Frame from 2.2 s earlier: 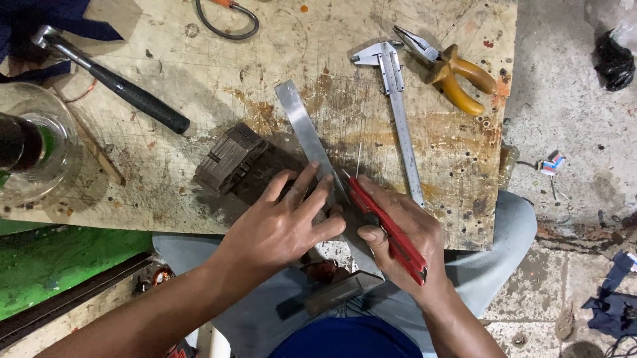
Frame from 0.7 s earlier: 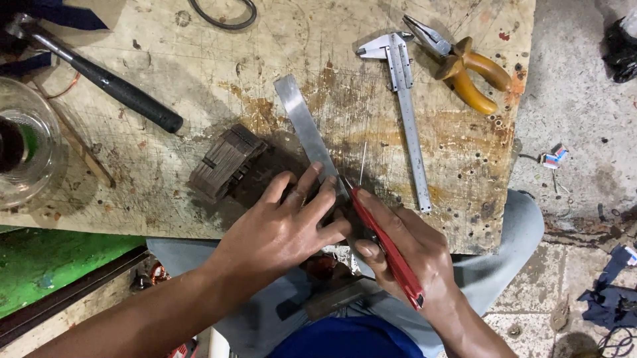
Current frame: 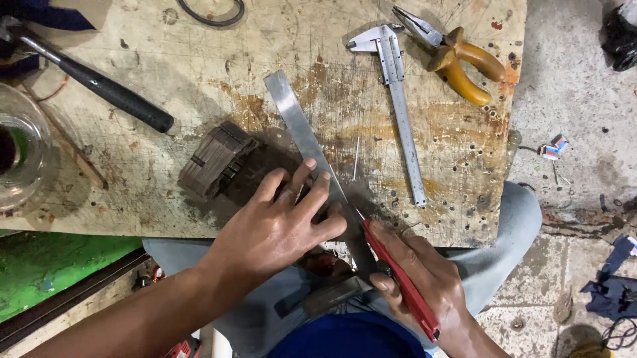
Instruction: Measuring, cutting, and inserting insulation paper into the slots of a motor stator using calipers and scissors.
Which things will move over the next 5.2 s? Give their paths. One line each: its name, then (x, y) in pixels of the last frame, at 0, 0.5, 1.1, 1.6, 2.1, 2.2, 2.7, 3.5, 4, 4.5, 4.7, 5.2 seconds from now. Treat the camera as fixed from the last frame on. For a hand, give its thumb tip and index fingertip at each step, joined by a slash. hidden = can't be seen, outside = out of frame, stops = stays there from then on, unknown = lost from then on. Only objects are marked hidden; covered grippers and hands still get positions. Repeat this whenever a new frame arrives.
red utility knife: (402, 278) (400, 248) (386, 234) (386, 238) (395, 255) (397, 252) (389, 243) (400, 281) (466, 192) (412, 109) stops
steel try square: (318, 166) (321, 172) (321, 168) (321, 169) (321, 166) (321, 166) (321, 167) (321, 171) (327, 185) (332, 185) (335, 179) (437, 46)
left hand: (311, 210)/(324, 220) (319, 215)/(324, 220) (317, 215)/(326, 219) (314, 217)/(327, 219) (315, 219)/(330, 217) (316, 218)/(331, 216) (318, 219)/(331, 217) (311, 215)/(324, 223) (312, 231)/(335, 211) (346, 254)/(336, 209) (346, 249)/(335, 204) (340, 253)/(337, 235)
right hand: (376, 278)/(377, 229) (375, 250)/(379, 196) (360, 239)/(360, 185) (360, 243)/(360, 188) (372, 250)/(372, 207) (372, 246)/(375, 203) (362, 246)/(365, 195) (384, 276)/(371, 234) (434, 165)/(454, 134) (371, 279)/(393, 269) (369, 274)/(373, 265) (504, 110)/(487, 122)

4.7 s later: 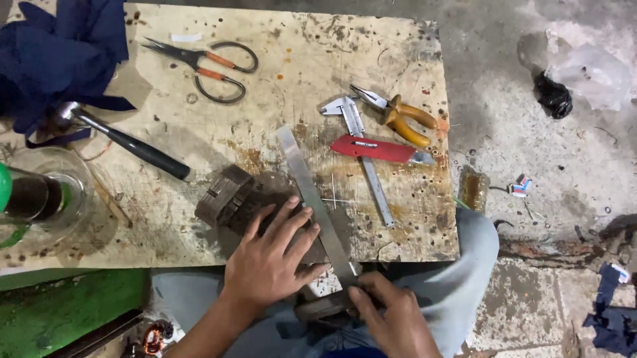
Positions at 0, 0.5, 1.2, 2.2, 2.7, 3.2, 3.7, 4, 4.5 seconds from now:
steel try square: (318, 213) (379, 108) (358, 101) stops
dark metal motor stator: (224, 196) (224, 196) (224, 196) (235, 182) (242, 177) (245, 181) (244, 183) (244, 184) (234, 186)
small white piece of insulation paper: hidden (318, 251) (334, 231) (255, 204) hidden hidden hidden hidden (255, 208)
left hand: (329, 266)/(318, 228) (324, 269)/(320, 251) (322, 252)/(324, 221) (234, 178)/(211, 169) (246, 175)/(222, 167) (253, 181)/(229, 171) (251, 182)/(231, 173) (253, 183)/(232, 171) (236, 183)/(224, 169)
right hand: (354, 293)/(358, 287) (430, 146)/(424, 157) (334, 247)/(339, 218) (265, 211)/(258, 212) (270, 204)/(264, 198) (267, 203)/(265, 195) (277, 224)/(266, 210) (277, 217)/(267, 209) (263, 225)/(263, 207)

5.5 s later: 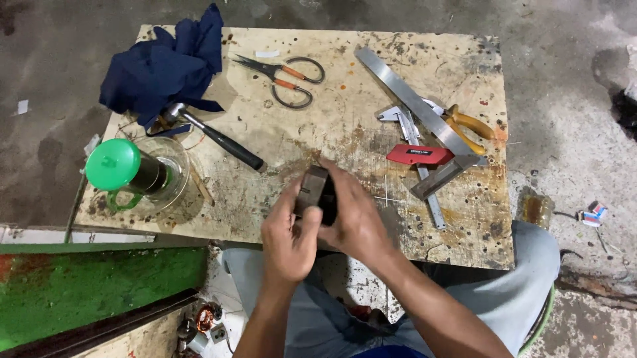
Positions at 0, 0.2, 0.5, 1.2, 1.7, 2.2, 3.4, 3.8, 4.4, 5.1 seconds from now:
dark metal motor stator: (317, 196) (343, 197) (415, 232) (430, 273) (435, 297) (406, 240) hidden hidden (340, 174) (340, 174)
small white piece of insulation paper: (361, 225) (370, 232) (385, 243) (405, 311) (410, 336) hidden hidden hidden (497, 156) (454, 172)
left hand: (311, 199)/(309, 173) (290, 214)/(301, 184) (365, 268)/(368, 242) (406, 339)/(410, 323) (406, 355)/(415, 331) (376, 296)/(360, 210) unknown
right hand: (309, 225)/(322, 160) (331, 237)/(350, 168) (362, 255)/(377, 184) (385, 229)/(396, 184) (384, 275)/(403, 195) (388, 289)/(407, 193) unknown

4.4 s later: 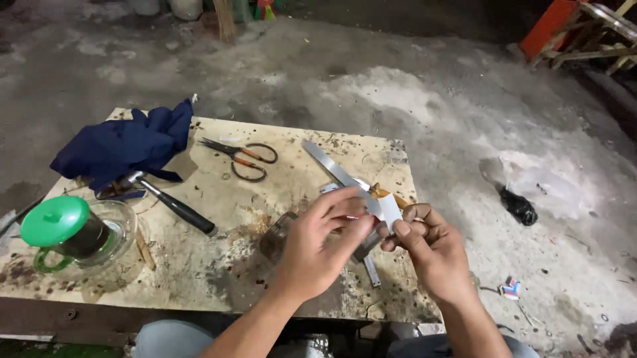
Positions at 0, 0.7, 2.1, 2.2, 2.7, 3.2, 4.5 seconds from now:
small white piece of insulation paper: (390, 213) (362, 224) (360, 209) (360, 209) (363, 209) (380, 228) (383, 219)
left hand: (367, 227)/(363, 192) (363, 217)/(371, 214) (361, 213)/(360, 197) (361, 211)/(360, 197) (364, 211)/(363, 196) (388, 232)/(382, 220) (378, 222)/(381, 208)
right hand: (400, 227)/(402, 220) (375, 218)/(372, 202) (383, 228)/(374, 220) (382, 229)/(374, 219) (386, 230)/(376, 219) (403, 231)/(393, 219) (391, 221)/(394, 215)

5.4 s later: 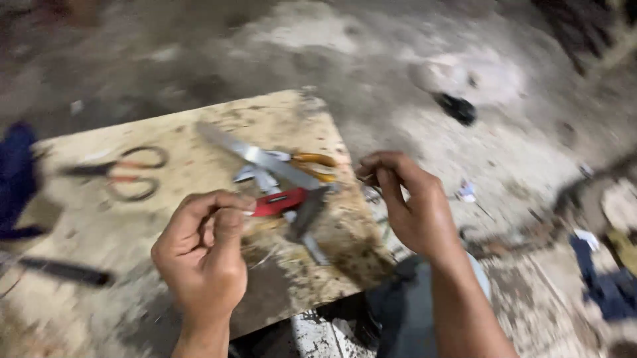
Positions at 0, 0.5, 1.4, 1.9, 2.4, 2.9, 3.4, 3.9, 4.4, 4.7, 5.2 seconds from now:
small white piece of insulation paper: (246, 212) (254, 211) (271, 208) (253, 216) (259, 203) (278, 205) (284, 204) (308, 216) (310, 221) (299, 215) (280, 203)
yellow-handled long-nose pliers: (302, 161) (301, 170) (328, 219) (320, 227) (322, 218) (341, 182) (349, 199) (365, 182) (363, 191) (366, 198) (332, 220)
left hand: (235, 205)/(241, 203) (205, 214)/(207, 183) (262, 219)/(269, 198) (267, 212)/(270, 194) (274, 211)/(270, 186) (287, 210)/(291, 187) (284, 211)/(292, 184) (303, 220)/(309, 201) (303, 229)/(300, 206) (310, 225)/(311, 204) (280, 210)/(283, 194)
right hand: (382, 171)/(365, 167) (307, 183)/(311, 176) (314, 243)/(297, 217) (302, 246)/(287, 215) (294, 235)/(289, 205) (318, 211)/(313, 181) (315, 215)/(300, 184) (336, 199)/(330, 218) (321, 220)/(309, 214) (318, 216)/(314, 218) (314, 244)/(297, 197)

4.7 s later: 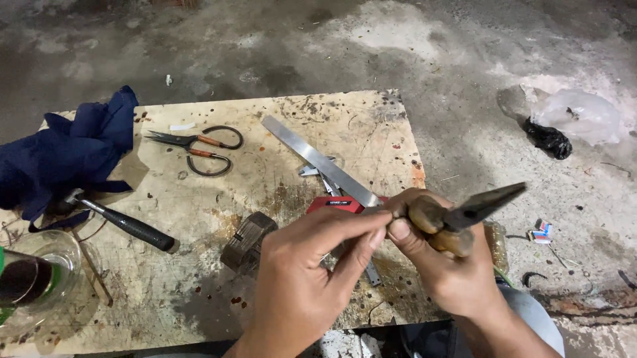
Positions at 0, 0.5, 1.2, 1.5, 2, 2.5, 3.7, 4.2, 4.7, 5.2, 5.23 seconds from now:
small white piece of insulation paper: (367, 222) (349, 206) (338, 205) (342, 190) (329, 185) (382, 208) hidden (365, 196) hidden hidden hidden
yellow-handled long-nose pliers: (448, 221) (395, 234) (380, 229) (377, 215) (385, 170) (381, 166) stops
left hand: (380, 239)/(387, 215) (349, 213)/(353, 195) (345, 212)/(343, 189) (337, 208)/(339, 183) (318, 199)/(324, 168) (371, 243)/(375, 208) (356, 222)/(348, 204) (360, 207)/(363, 188) (349, 203)/(353, 189) (351, 216)/(345, 200) (351, 217)/(345, 202)
right hand: (387, 228)/(380, 229) (372, 256)/(361, 199) (354, 246)/(349, 204) (352, 229)/(351, 191) (372, 189)/(384, 150) (397, 205)/(411, 170) (385, 192)/(391, 188) (375, 189)/(374, 182) (362, 200)/(361, 193) (356, 205)/(361, 200) (357, 206)/(359, 199)

